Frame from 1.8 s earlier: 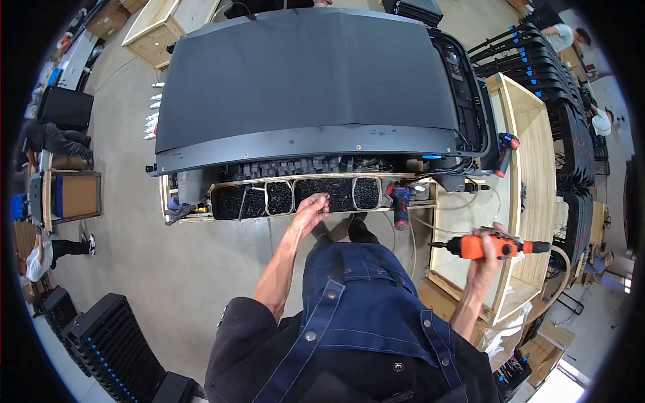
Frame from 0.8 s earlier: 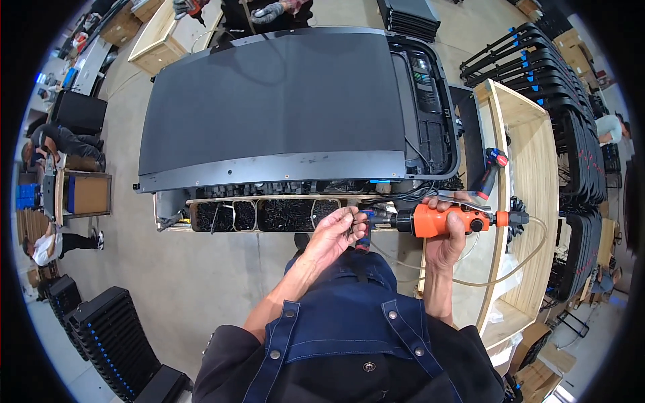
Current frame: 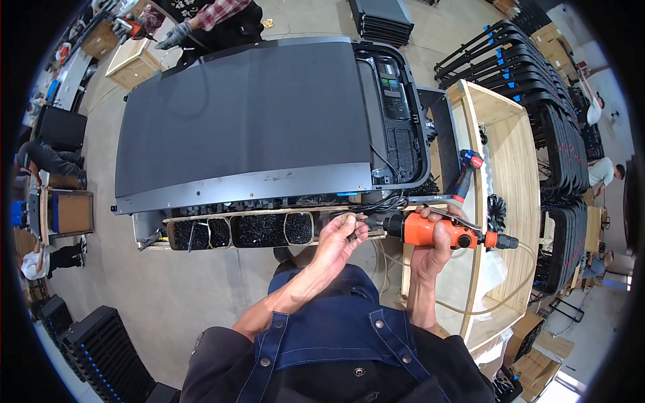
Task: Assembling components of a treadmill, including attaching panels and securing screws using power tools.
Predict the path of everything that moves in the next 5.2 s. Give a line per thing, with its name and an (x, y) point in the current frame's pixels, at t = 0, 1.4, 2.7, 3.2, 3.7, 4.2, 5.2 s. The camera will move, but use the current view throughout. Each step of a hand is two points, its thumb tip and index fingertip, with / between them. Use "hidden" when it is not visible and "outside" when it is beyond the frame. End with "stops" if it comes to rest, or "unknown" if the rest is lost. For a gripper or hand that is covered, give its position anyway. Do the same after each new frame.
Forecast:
orange pneumatic screwdriver: (439, 232) (397, 168) (383, 208) (285, 204) (238, 187) (222, 192) (148, 208)
handful of small black screws: (356, 226) (339, 229) (301, 233) (269, 208) (262, 231) (225, 227) (184, 213)
left hand: (352, 217)/(358, 216) (337, 221)/(347, 226) (294, 230)/(303, 227) (263, 196)/(269, 201) (255, 219)/(268, 217) (218, 222)/(234, 220) (176, 202)/(186, 203)
right hand: (440, 226)/(452, 205) (364, 173)/(373, 152) (376, 204)/(385, 175) (260, 201)/(277, 176) (223, 194)/(218, 178) (209, 196)/(214, 168) (141, 210)/(145, 187)

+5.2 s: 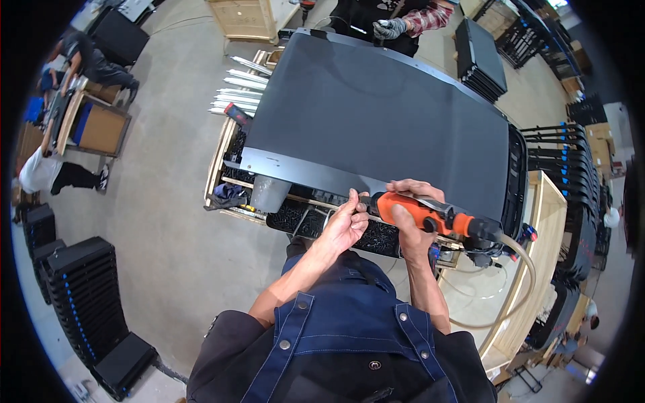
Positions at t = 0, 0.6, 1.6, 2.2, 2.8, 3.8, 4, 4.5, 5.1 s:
orange pneumatic screwdriver: (423, 214) (378, 188) (386, 197) (263, 155) (232, 142) (469, 311) (478, 280) (468, 257) (476, 258)
handful of small black screws: (358, 207) (338, 238) (305, 216) (266, 179) (268, 214) hidden hidden hidden hidden
left hand: (350, 191)/(364, 197) (338, 224)/(351, 228) (297, 212)/(307, 211) (259, 167)/(271, 168) (268, 194)/(279, 207) (356, 226)/(357, 223) (345, 231)/(344, 232) (366, 257)/(362, 256) (486, 294)/(480, 297)
right hand: (397, 207)/(418, 186) (350, 186)/(358, 170) (387, 191)/(395, 165) (248, 158)/(262, 131) (222, 158)/(222, 138) (460, 305)/(462, 308) (471, 278)/(477, 279) (462, 260)/(469, 257) (514, 288)/(511, 286)

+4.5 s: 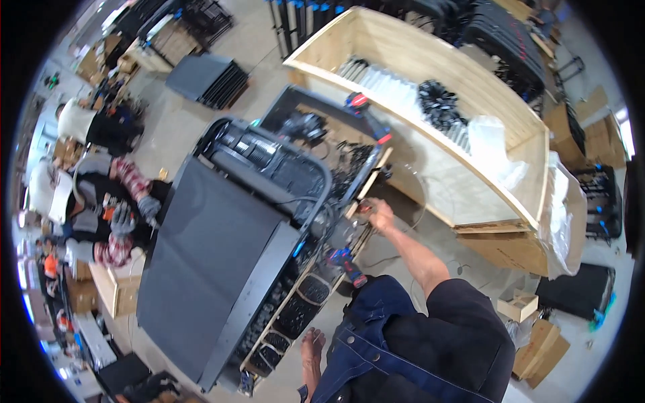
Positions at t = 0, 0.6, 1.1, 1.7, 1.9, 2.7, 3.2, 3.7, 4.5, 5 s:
steel roller with black pulley: hidden hidden hidden (358, 84) (374, 64) (432, 146) (344, 211) (357, 182) (334, 207) (176, 178)
small black drive belt loop: hidden hidden hidden hidden hidden hidden (327, 149) (330, 152) (330, 186) (213, 106)
left hand: (310, 328)/(314, 325) (403, 225)/(404, 235) (358, 77)/(352, 78) (361, 80)/(359, 80) (361, 80)/(357, 82) (444, 145)/(422, 142) (349, 207)/(344, 207) (354, 180)/(334, 181) (328, 196)/(312, 197) (198, 155)/(194, 159)
right hand: (369, 213)/(371, 199) (448, 122)/(445, 124) (364, 131)/(364, 134) (349, 108)/(350, 105) (380, 74)/(380, 73) (355, 115)/(355, 124) (337, 154)/(328, 153) (336, 136)/(334, 141) (343, 194)/(331, 175) (202, 116)/(213, 117)

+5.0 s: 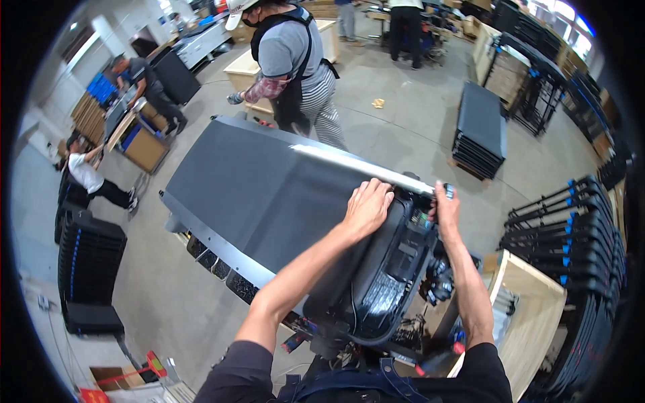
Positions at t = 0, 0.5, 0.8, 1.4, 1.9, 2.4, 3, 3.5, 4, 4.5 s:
steel roller with black pulley: (363, 167) (362, 157) (343, 153) (315, 312) (340, 325) (351, 321) (338, 316) (330, 311) (344, 311) hidden
small black drive belt loop: (448, 191) (402, 145) (357, 149) (364, 162) (405, 178) (407, 178) hidden hidden (411, 173) (411, 173)
long black bolt: hidden hidden hidden hidden hidden hidden hidden (401, 315) (412, 325) (371, 325)
left hand: (391, 197)/(386, 189) (369, 186)/(367, 169) (300, 276)/(293, 270) (314, 318)/(313, 317) (339, 335)/(333, 333) (351, 330)/(344, 331) (337, 322)/(331, 317) (334, 320)/(328, 320) (331, 327)/(333, 316) (345, 310)/(347, 310)
right hand: (436, 183)/(437, 191) (390, 138)/(395, 153) (344, 149)/(358, 158) (368, 155)/(383, 170) (412, 177)/(419, 192) (416, 174)/(419, 186) (447, 224)/(444, 225) (400, 321)/(401, 318) (417, 323)/(420, 318) (378, 336)/(381, 334)

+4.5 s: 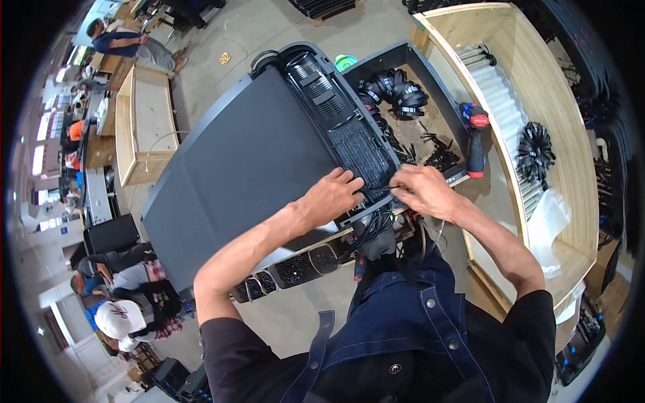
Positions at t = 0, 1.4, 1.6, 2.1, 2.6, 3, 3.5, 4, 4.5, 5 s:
blue and red cordless drill with long bit: (475, 131) (475, 131) (481, 123) (494, 148) (463, 202) (463, 192) (461, 173) (453, 164) (455, 159) (477, 131)
long black bolt: (381, 188) (360, 202) (360, 202) (361, 201) (361, 200) (361, 202) (356, 207) hidden hidden hidden
left hand: (349, 203)/(350, 201) (343, 215)/(345, 210) (349, 210)/(350, 207) (348, 212)/(345, 209) (348, 213)/(345, 209) (346, 214)/(345, 209) (345, 213)/(344, 207) (362, 189)/(359, 177) (288, 220)/(273, 206) (284, 222)/(271, 210)
right hand: (398, 191)/(398, 185) (402, 188)/(403, 178) (470, 146)/(485, 139) (479, 162)/(487, 150) (451, 226)/(447, 206) (455, 218)/(448, 203) (457, 204)/(452, 193) (453, 194)/(446, 186) (460, 188)/(447, 168) (469, 138)/(476, 130)

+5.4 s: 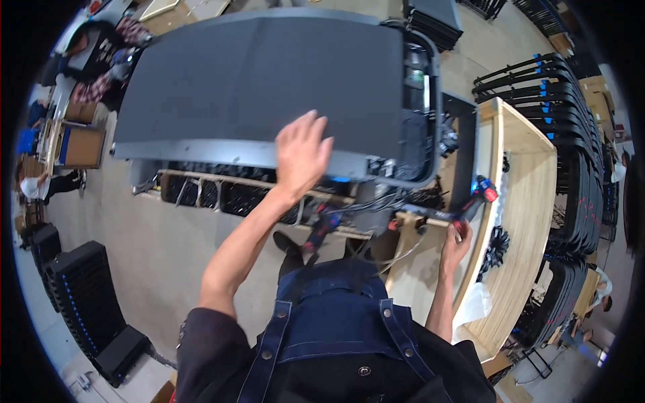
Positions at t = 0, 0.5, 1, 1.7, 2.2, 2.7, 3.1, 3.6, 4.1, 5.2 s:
black treadmill deck: (282, 96) (282, 96) (282, 96) (282, 96) (282, 96) (282, 96) (282, 96) (272, 84) (241, 124) (307, 116)
left hand: (327, 140)/(322, 121) (224, 130)/(222, 114) (203, 133)/(201, 116) (202, 127)/(199, 116) (205, 126)/(202, 116) (208, 122)/(204, 114) (207, 123)/(204, 114) (199, 157)/(199, 134) (104, 199)/(94, 179) (238, 19)/(228, 24)
right hand: (451, 227)/(463, 220) (313, 216)/(314, 210) (223, 147)/(224, 144) (288, 184)/(284, 182) (335, 168)/(331, 171) (337, 150)/(332, 150) (317, 161)/(315, 154) (317, 152)/(312, 142) (302, 211)/(298, 197) (305, 173)/(299, 163)

